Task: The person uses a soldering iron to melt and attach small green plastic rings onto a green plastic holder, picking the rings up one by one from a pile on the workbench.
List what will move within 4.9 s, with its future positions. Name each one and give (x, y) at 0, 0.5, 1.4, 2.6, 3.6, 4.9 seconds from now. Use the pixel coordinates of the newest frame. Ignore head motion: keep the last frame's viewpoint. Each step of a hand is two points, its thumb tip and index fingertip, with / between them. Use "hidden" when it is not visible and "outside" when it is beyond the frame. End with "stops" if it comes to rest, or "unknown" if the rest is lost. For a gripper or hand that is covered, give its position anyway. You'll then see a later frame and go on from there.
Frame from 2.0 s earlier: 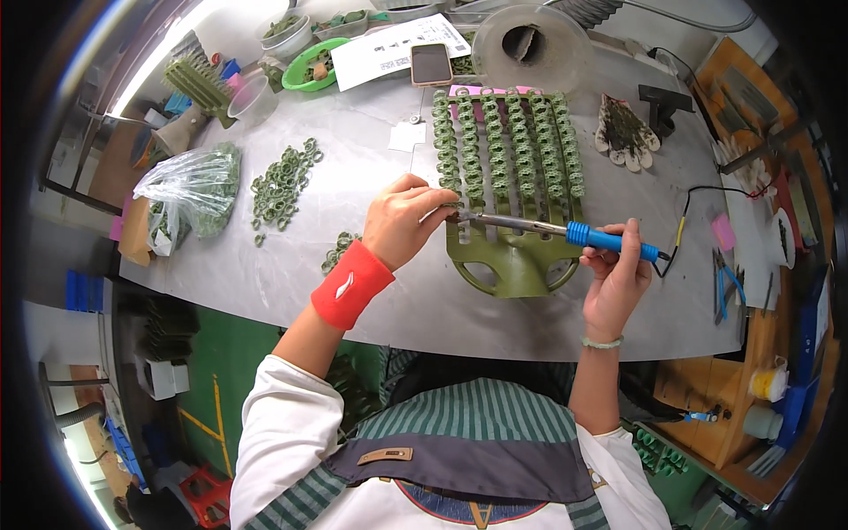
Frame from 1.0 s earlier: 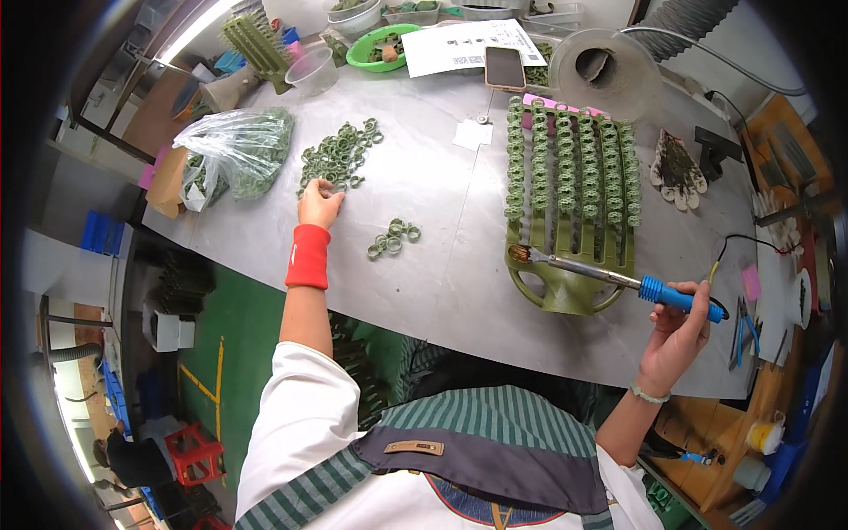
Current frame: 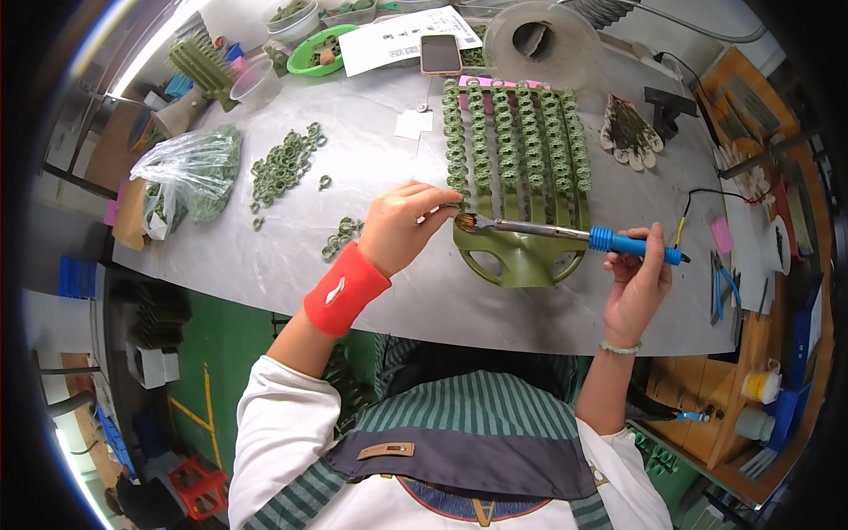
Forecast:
blue-handled soldering iron: (578, 236) (589, 247) (596, 228) (605, 249) (595, 232) (622, 234)
left hand: (452, 212)/(459, 198) (454, 202)/(458, 189) (482, 196)/(490, 183) (335, 211)/(335, 205) (483, 210)/(491, 200) (513, 194)/(519, 181)
right hand: (660, 229)/(632, 237) (675, 239)/(648, 249) (674, 228)/(648, 235) (693, 246)/(666, 250) (671, 230)/(646, 237) (694, 238)/(670, 243)

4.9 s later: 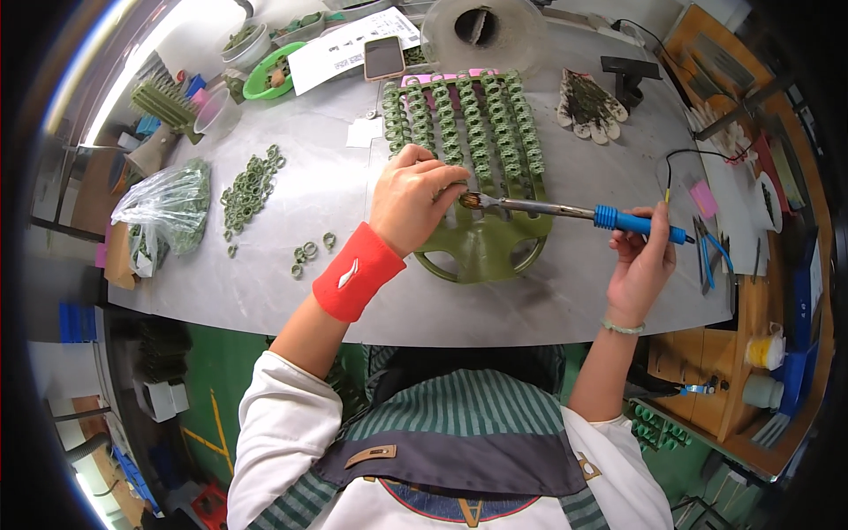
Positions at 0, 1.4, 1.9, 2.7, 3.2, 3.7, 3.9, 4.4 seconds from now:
blue-handled soldering iron: (583, 213) (589, 219) (600, 227) (611, 226) (599, 208) (611, 230) (608, 231) (617, 226)
small green plastic ring: hidden hidden hidden (415, 186) (492, 184) hidden hidden hidden
small green plastic ring: hidden hidden hidden hidden hidden hidden (300, 257) (450, 195)
left hand: (461, 189)/(466, 174) (449, 203)/(454, 190) (455, 199)/(458, 187) (413, 199)/(424, 181) (489, 188)/(494, 174) (362, 162)/(361, 155) (299, 256)/(290, 246) (450, 205)/(457, 193)
right hand: (664, 207)/(638, 216) (674, 209)/(647, 220) (683, 217)/(657, 225) (695, 221)/(668, 229) (673, 204)/(649, 212) (697, 226)/(673, 231) stops

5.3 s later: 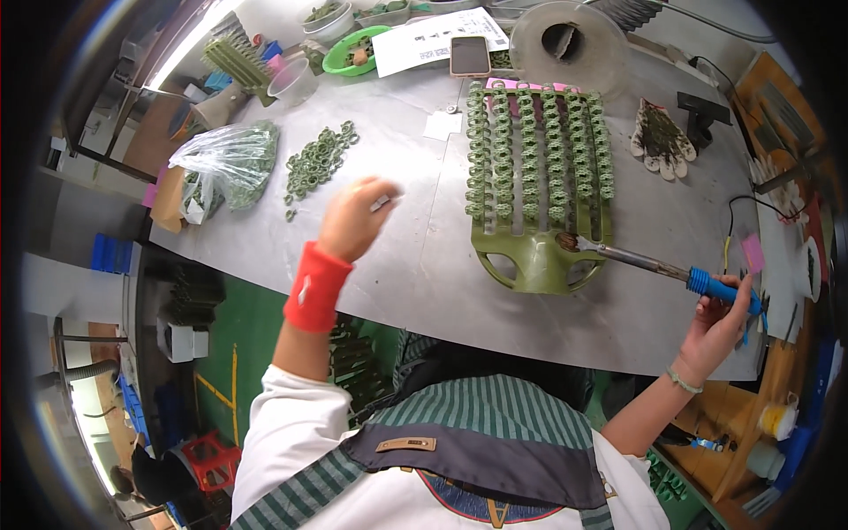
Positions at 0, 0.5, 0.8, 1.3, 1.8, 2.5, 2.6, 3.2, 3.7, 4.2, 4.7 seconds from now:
blue-handled soldering iron: (668, 270) (675, 270) (687, 261) (683, 258) (678, 274) (680, 274) (682, 275) (686, 278) (701, 273) (694, 257) (694, 282)
small green plastic ring: (361, 230) (365, 219) (554, 188) (590, 203) hidden hidden hidden hidden hidden hidden hidden
handful of green plastic rings: hidden hidden hidden hidden (299, 170) (385, 180) (384, 179) (380, 186) stops
small green plastic ring: hidden hidden hidden hidden hidden hidden hidden (407, 197) (548, 186) (613, 205) hidden
left hand: (392, 206)/(398, 195) (366, 225)/(355, 220) (549, 197)/(557, 186) (582, 207)/(590, 196) (316, 175)/(312, 158) (393, 181)/(391, 177) (392, 180)/(390, 176) (411, 200)/(403, 191) (545, 198)/(554, 181) (610, 211)/(616, 198) (457, 124)/(455, 121)
right hand: (750, 282)/(728, 281) (756, 283)/(731, 284) (757, 279)/(733, 280) (749, 271)/(726, 274) (757, 290)/(738, 288) (759, 290)/(740, 288) (760, 290)/(741, 289) (764, 293)/(743, 291) (771, 298)/(748, 296) (752, 274)/(730, 275) (767, 300)/(746, 300)

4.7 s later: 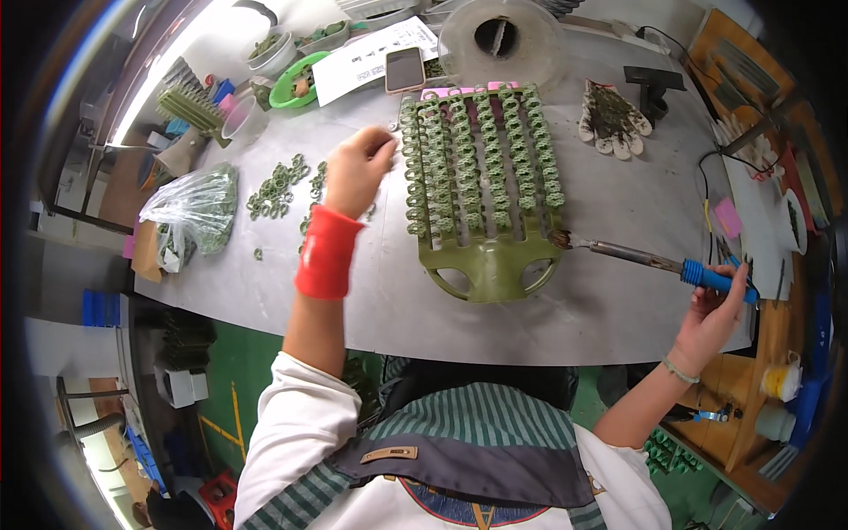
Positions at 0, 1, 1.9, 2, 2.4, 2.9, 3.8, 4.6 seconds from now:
blue-handled soldering iron: (662, 264) (655, 256) (651, 268) (650, 267) (656, 270) (672, 257) (724, 153) (678, 87)
small green plastic ring: hidden hidden hidden hidden (325, 191) (553, 206) hidden hidden
left hand: (395, 144)/(394, 140) (521, 221)/(530, 207) (369, 161)/(361, 159) (332, 184)/(320, 186) (331, 192)/(330, 191) (550, 218)/(556, 204) (557, 230)/(563, 209) (439, 321)/(444, 298)
right hand: (746, 269)/(722, 273) (734, 259)/(708, 263) (738, 265)/(715, 270) (738, 264)/(715, 269) (745, 268)/(720, 273) (746, 263)/(722, 267) (770, 175)/(753, 174) (713, 111)/(704, 114)

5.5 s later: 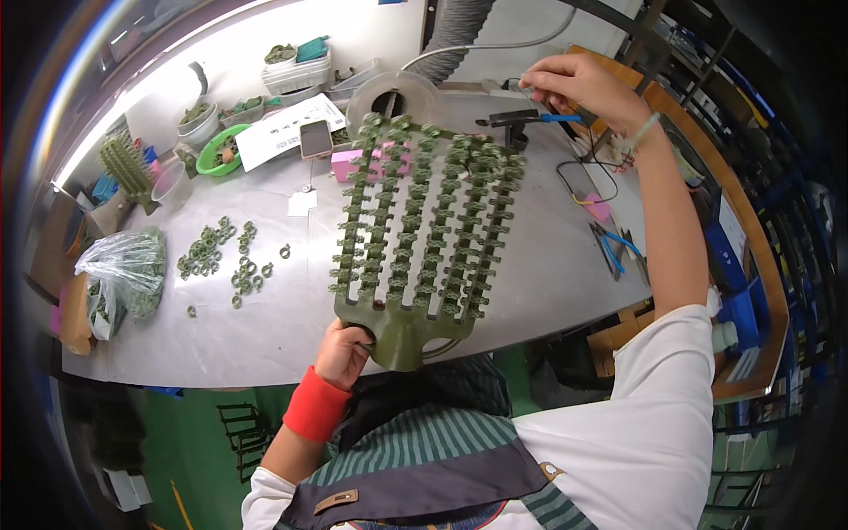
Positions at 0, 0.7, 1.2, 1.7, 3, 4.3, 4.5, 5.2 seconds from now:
green plastic holder covered with rings: (420, 241) (649, 380) (589, 468) (562, 512) hidden hidden hidden hidden
clear plastic bag of green rings: (129, 268) (129, 268) (129, 268) (129, 268) (129, 268) (131, 291) (123, 283) (141, 284)
left hand: (368, 340)/(375, 308) (521, 358)/(546, 347) (528, 372)/(534, 374) (518, 352)/(518, 351) (292, 403)/(298, 392) (193, 364)/(179, 355) (154, 318)/(125, 304) (163, 335)/(156, 324)
right hand: (535, 73)/(529, 84) (719, 429)/(727, 428) (586, 491)/(588, 498) (544, 512)/(543, 516) (408, 353)/(402, 352) (130, 297)/(136, 281) (155, 304)/(153, 301) (146, 267)/(146, 265)

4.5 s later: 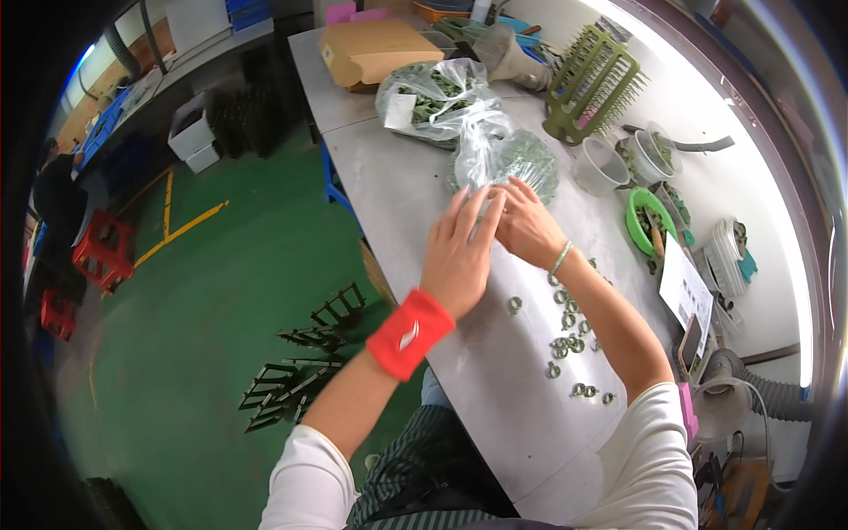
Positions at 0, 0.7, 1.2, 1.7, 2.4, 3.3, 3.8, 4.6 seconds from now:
bare green slotted plastic holder: hidden hidden hidden hidden (273, 416) (289, 414) (311, 388) (617, 513)
clear plastic bag of green rings: (505, 164) (495, 180) (499, 183) (497, 183) (506, 180) stops
left hand: (484, 244)/(491, 192) (442, 235)/(453, 220) (440, 235)/(447, 221) (440, 230)/(444, 216) (289, 426)/(270, 419) (222, 422)/(235, 418) (252, 416)/(262, 414) outside/(598, 527)
right hand: (492, 226)/(490, 218) (525, 186)/(524, 182) (526, 191)/(536, 179) (532, 191)/(539, 177) (446, 382)/(477, 366) (436, 362)/(473, 354) (444, 410)/(465, 400) outside

